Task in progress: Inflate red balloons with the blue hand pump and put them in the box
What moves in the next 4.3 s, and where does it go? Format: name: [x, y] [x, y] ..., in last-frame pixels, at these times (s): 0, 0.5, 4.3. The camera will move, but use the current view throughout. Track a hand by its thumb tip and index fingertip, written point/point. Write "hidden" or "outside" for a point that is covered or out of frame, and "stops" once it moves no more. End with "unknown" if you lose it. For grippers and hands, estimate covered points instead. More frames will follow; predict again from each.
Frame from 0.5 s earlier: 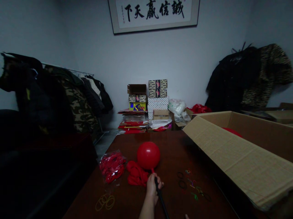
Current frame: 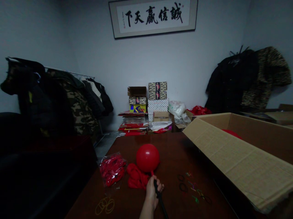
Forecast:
blue hand pump: [161, 203] [162, 200] [160, 196]
left hand: [155, 174]/[156, 179] [155, 173]/[156, 179] [153, 169]/[153, 173]

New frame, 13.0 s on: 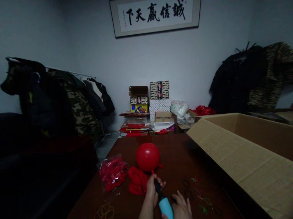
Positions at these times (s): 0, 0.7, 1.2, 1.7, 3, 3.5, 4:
inflated red balloon: [147, 157] [154, 154] [151, 149] [149, 144] [144, 147] [145, 151] [156, 153]
blue hand pump: [164, 204] [168, 208] outside outside [174, 217] outside [171, 202]
left hand: [155, 173]/[156, 178] [158, 170]/[158, 173] [156, 163]/[156, 166] [154, 157]/[154, 161] [150, 159]/[150, 163] [150, 160]/[150, 164] [159, 167]/[161, 169]
right hand: [166, 213]/[169, 209] outside/[175, 215] unknown

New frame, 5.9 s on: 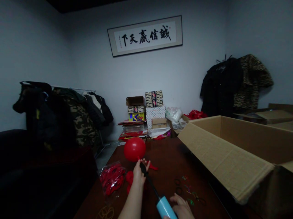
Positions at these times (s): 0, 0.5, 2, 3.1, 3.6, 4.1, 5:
inflated red balloon: [135, 149] [138, 150] [130, 152] [145, 152] [132, 150] [136, 151] [144, 149]
blue hand pump: [163, 203] [162, 197] [165, 206] [159, 198] [162, 212] [163, 211] [161, 202]
left hand: [141, 160]/[141, 160] [147, 162]/[148, 164] [138, 159]/[138, 162] [148, 163]/[148, 167] [139, 160]/[138, 163] [144, 162]/[144, 165] [148, 159]/[150, 163]
right hand: [164, 216]/[170, 218] [163, 203]/[167, 204] [167, 218]/outside [161, 210]/[165, 201] unknown

